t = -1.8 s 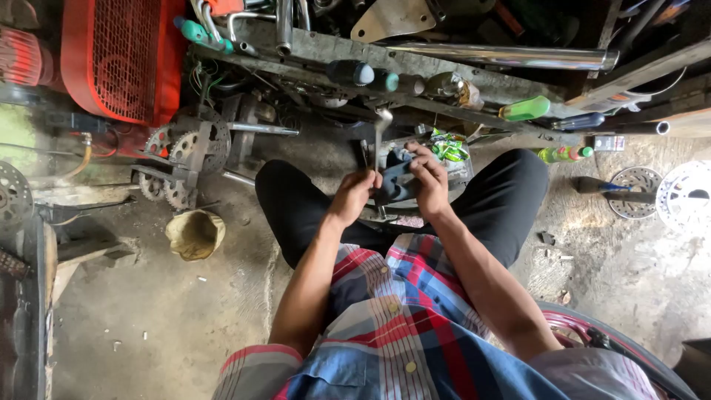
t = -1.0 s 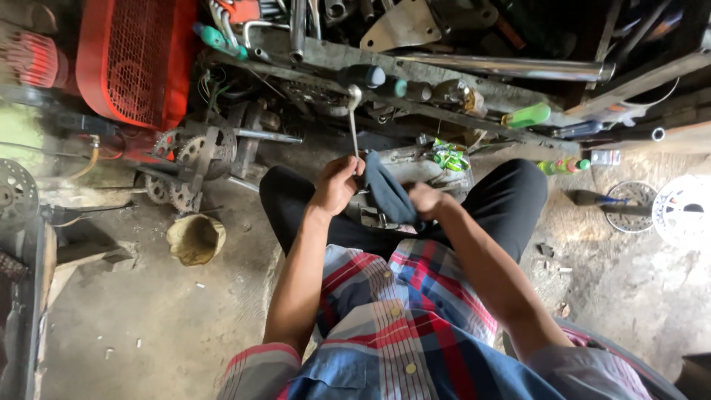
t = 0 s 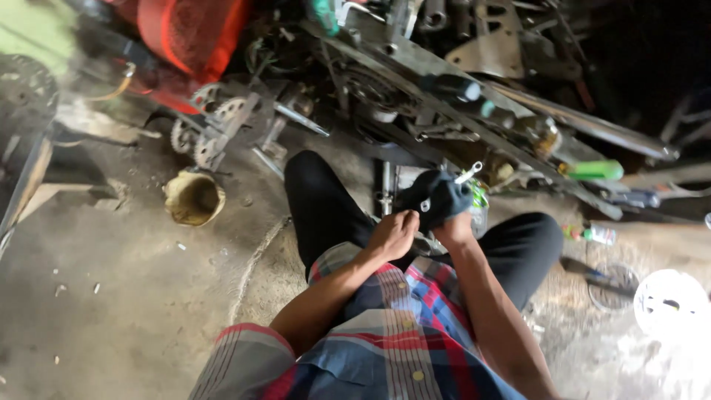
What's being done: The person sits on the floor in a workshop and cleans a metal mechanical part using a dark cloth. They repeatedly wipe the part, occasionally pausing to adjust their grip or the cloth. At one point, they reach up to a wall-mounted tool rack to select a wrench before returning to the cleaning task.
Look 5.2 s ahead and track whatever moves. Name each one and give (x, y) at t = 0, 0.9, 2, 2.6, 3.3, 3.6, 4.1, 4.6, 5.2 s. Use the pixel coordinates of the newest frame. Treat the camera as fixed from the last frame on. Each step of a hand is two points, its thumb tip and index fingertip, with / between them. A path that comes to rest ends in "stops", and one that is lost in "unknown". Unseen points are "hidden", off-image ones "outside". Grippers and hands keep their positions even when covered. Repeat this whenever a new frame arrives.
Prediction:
silver ring wrench: (453, 184) (430, 193) (420, 179) (428, 177) (425, 186) (433, 191) (428, 206) (423, 215) (401, 212)
dark blue-grey cloth: (435, 197) (416, 212) (411, 198) (413, 200) (420, 196) (434, 195) (439, 195) (442, 201) (439, 205)
left hand: (415, 213)/(413, 227) (408, 211)/(401, 221) (400, 201)/(404, 215) (411, 205)/(405, 211) (418, 215)/(408, 222) (416, 222)/(410, 235) (405, 216)/(409, 229) (404, 232)/(402, 240) (375, 217)/(371, 220)
right hand: (431, 187)/(422, 190) (418, 209)/(415, 200) (422, 190)/(410, 194) (418, 197)/(412, 192) (432, 186)/(420, 184) (440, 185)/(428, 185) (456, 177)/(439, 181) (455, 183)/(447, 180) (432, 210)/(430, 206)

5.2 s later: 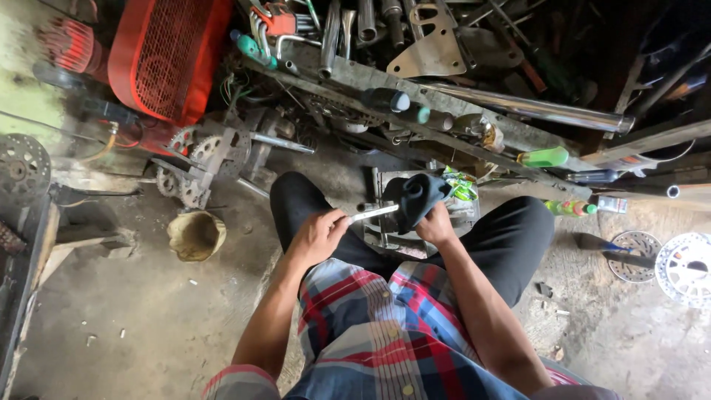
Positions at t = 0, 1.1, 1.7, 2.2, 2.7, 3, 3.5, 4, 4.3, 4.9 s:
silver ring wrench: (374, 212) (382, 193) (393, 189) (399, 188) (404, 204) (404, 212) (414, 224) (414, 224) (415, 224) (412, 209)
dark blue-grey cloth: (414, 199) (399, 211) (403, 206) (400, 202) (419, 192) (419, 197) (433, 203) (446, 199) (441, 197) (437, 187)
left hand: (348, 221)/(345, 224) (379, 174)/(385, 162) (394, 175)/(400, 165) (389, 226)/(378, 231) (399, 223)/(387, 232) (399, 227)/(393, 235) (408, 239)/(409, 250) (405, 243)/(406, 248) (409, 242)/(409, 251) (397, 215)/(394, 230)
right hand: (407, 205)/(406, 201) (395, 225)/(390, 218) (394, 214)/(390, 205) (399, 204)/(394, 197) (424, 182)/(420, 181) (428, 181)/(421, 183) (442, 189)/(437, 186) (447, 203)/(451, 191) (448, 192)/(449, 184) (446, 189)/(448, 175)

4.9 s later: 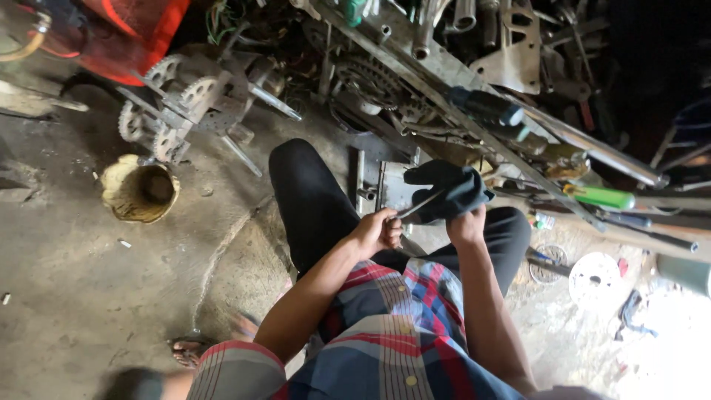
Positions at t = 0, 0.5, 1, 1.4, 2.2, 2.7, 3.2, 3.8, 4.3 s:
silver ring wrench: (417, 207) (422, 203) (417, 202) (415, 201) (431, 210) (422, 206) (422, 208) (421, 200) (420, 207)
dark blue-grey cloth: (447, 190) (446, 188) (449, 192) (454, 186) (440, 194) (459, 183) (459, 190) (451, 192) (457, 189)
left hand: (398, 210)/(395, 225) (403, 210)/(402, 226) (400, 208)/(399, 219) (398, 206)/(397, 220) (420, 221)/(411, 224) (404, 203)/(400, 222) (398, 206)/(393, 218) (401, 205)/(393, 226) (399, 207)/(390, 228)

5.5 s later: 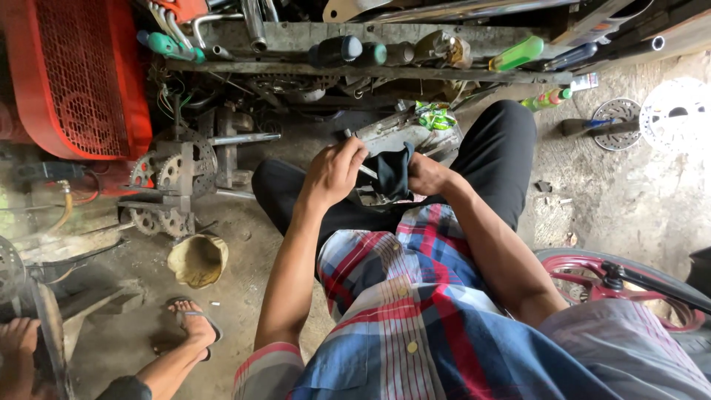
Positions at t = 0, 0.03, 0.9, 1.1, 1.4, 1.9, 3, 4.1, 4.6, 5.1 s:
silver ring wrench: (366, 169) (365, 169) (364, 167) (369, 162) (365, 159) (375, 144) hidden (387, 168) (379, 165) (344, 163)
dark blue-grey cloth: (392, 172) (392, 172) (381, 175) (386, 174) (385, 165) (389, 174) (399, 148) (410, 133) (413, 135) (385, 164)
left hand: (363, 148)/(358, 150) (365, 148)/(360, 150) (367, 136)/(354, 154) (376, 141)/(367, 156) (366, 128)/(361, 142) (378, 141)/(371, 151) (376, 192)/(377, 187) (368, 188)/(376, 200) (356, 180)/(365, 192) (327, 149)/(325, 148)
right hand: (394, 184)/(385, 179) (394, 184)/(385, 180) (385, 181)/(379, 173) (382, 178)/(376, 171) (385, 173)/(376, 166) (385, 171)/(378, 167) (408, 137)/(405, 144) (419, 127)/(403, 121) (403, 140)/(411, 120) (383, 176)/(378, 169)

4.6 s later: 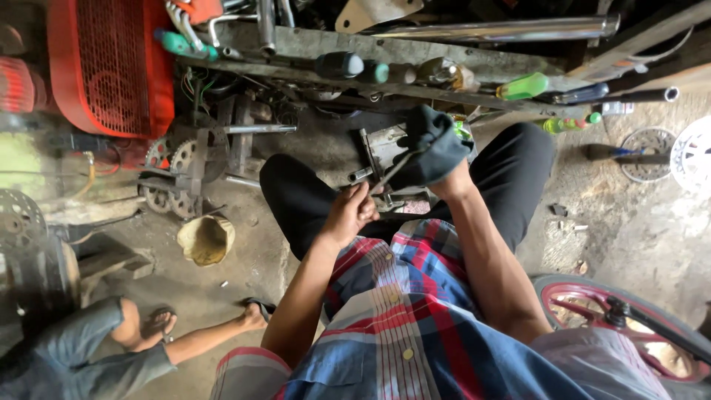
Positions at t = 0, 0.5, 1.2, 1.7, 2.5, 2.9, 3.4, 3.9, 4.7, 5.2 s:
silver ring wrench: (391, 173) (356, 169) (361, 171) (363, 178) (357, 181) (380, 181) (388, 188) (384, 191) (371, 182) (355, 188)
dark blue-grey cloth: (429, 147) (397, 173) (385, 192) (394, 196) (397, 185) (395, 193) (415, 169) (425, 154) (423, 163) (404, 189)
left hand: (366, 186)/(374, 199) (340, 154)/(339, 153) (349, 148)/(358, 140) (343, 147)/(353, 139) (340, 148)/(347, 141) (378, 160)/(379, 150) (383, 203)/(380, 196) (376, 213)/(374, 234) (350, 194)/(351, 189) (338, 178)/(342, 170)
right hand: (418, 151)/(428, 131) (394, 185)/(389, 178) (389, 183)/(379, 184) (394, 201)/(385, 192) (395, 203)/(391, 198) (391, 202)/(384, 195) (400, 177)/(400, 173) (412, 157)/(414, 151) (417, 162)/(415, 155) (399, 201)/(393, 197)

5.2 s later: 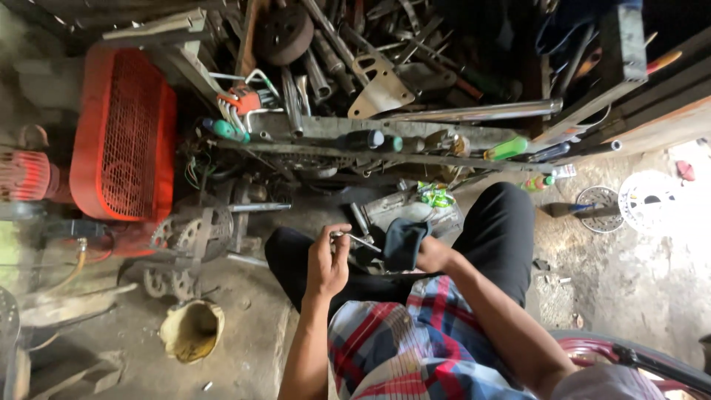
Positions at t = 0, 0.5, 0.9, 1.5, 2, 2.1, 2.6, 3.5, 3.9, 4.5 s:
silver ring wrench: (362, 242) (359, 233) (366, 235) hidden hidden hidden (374, 233) (371, 242) (370, 246) (361, 239)
dark blue-grey cloth: (403, 243) (396, 240) (392, 244) (391, 242) (402, 242) (400, 244) (397, 242) (392, 249) (388, 246) (396, 248)
left hand: (346, 234)/(348, 228) (354, 229)/(354, 228) (364, 229)/(359, 226) (368, 234)/(365, 230) (381, 239)/(377, 235) (378, 236)/(376, 232) (371, 232)/(368, 231) (370, 239)/(365, 247) (373, 249)/(371, 238) (349, 228)/(342, 227)
right hand: (400, 255)/(394, 252) (389, 255)/(380, 250) (383, 256)/(374, 249) (378, 255)/(371, 249) (383, 255)/(384, 245) (385, 255)/(384, 247) (383, 252)/(384, 244) (375, 262)/(376, 259) (378, 260)/(375, 250) (383, 255)/(381, 247)

